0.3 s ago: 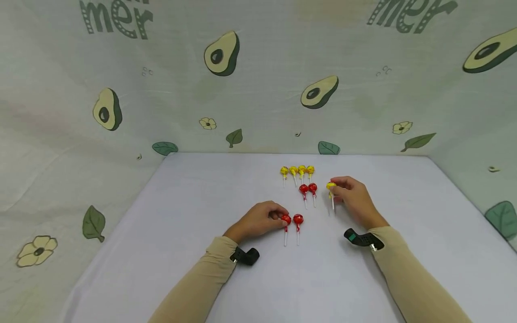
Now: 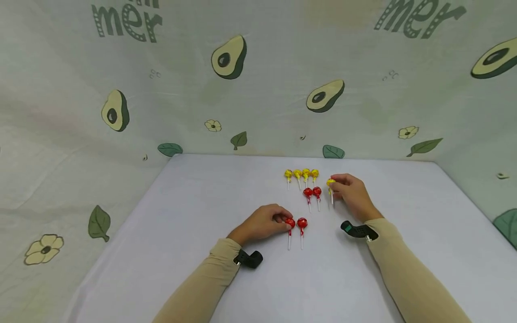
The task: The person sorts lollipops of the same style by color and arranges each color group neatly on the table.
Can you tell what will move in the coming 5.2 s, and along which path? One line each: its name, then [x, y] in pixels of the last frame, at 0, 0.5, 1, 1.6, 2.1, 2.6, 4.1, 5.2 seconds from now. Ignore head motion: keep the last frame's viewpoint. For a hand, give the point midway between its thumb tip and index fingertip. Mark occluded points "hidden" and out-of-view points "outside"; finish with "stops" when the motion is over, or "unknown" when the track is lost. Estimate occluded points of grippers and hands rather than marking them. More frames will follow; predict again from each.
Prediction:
yellow lollipop: [330, 187] [328, 181] [326, 178] [324, 176] stops
right hand: [335, 180] [332, 176] [330, 173] [328, 172] [327, 171] [327, 171] [331, 177] [319, 205]

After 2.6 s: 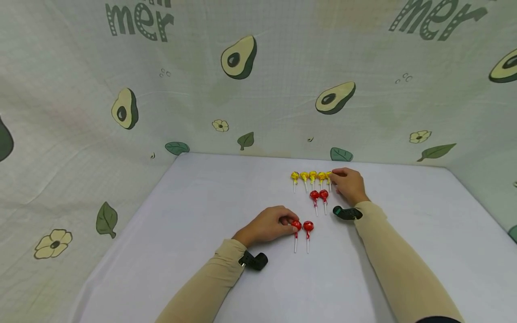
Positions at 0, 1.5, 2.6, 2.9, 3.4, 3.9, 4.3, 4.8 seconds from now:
red lollipop: [296, 229] [296, 229] [296, 229] [296, 229] [295, 228] [294, 227] [293, 222] [291, 210]
left hand: [300, 229] [300, 228] [299, 228] [299, 228] [298, 226] [298, 225] [298, 220] [296, 208]
right hand: [335, 174] [340, 180] [327, 208] [322, 215] [317, 218] [313, 223] [312, 226] [310, 228]

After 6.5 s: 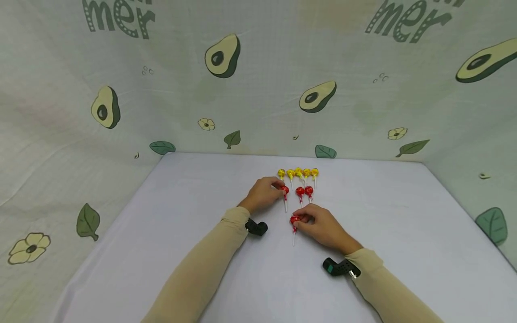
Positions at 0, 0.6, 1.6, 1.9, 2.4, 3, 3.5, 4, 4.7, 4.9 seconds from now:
red lollipop: [295, 223] [295, 223] [295, 223] [296, 222] [297, 219] [299, 216] [302, 213] [312, 205] [320, 195] [320, 192]
left hand: [287, 191] [290, 190] [292, 190] [292, 189] [289, 191] [288, 201] [281, 205] [271, 202] [267, 202] [266, 203]
right hand: [296, 223] [296, 223] [297, 223] [297, 222] [299, 220] [302, 216] [304, 212] [315, 203] [323, 191] [322, 188]

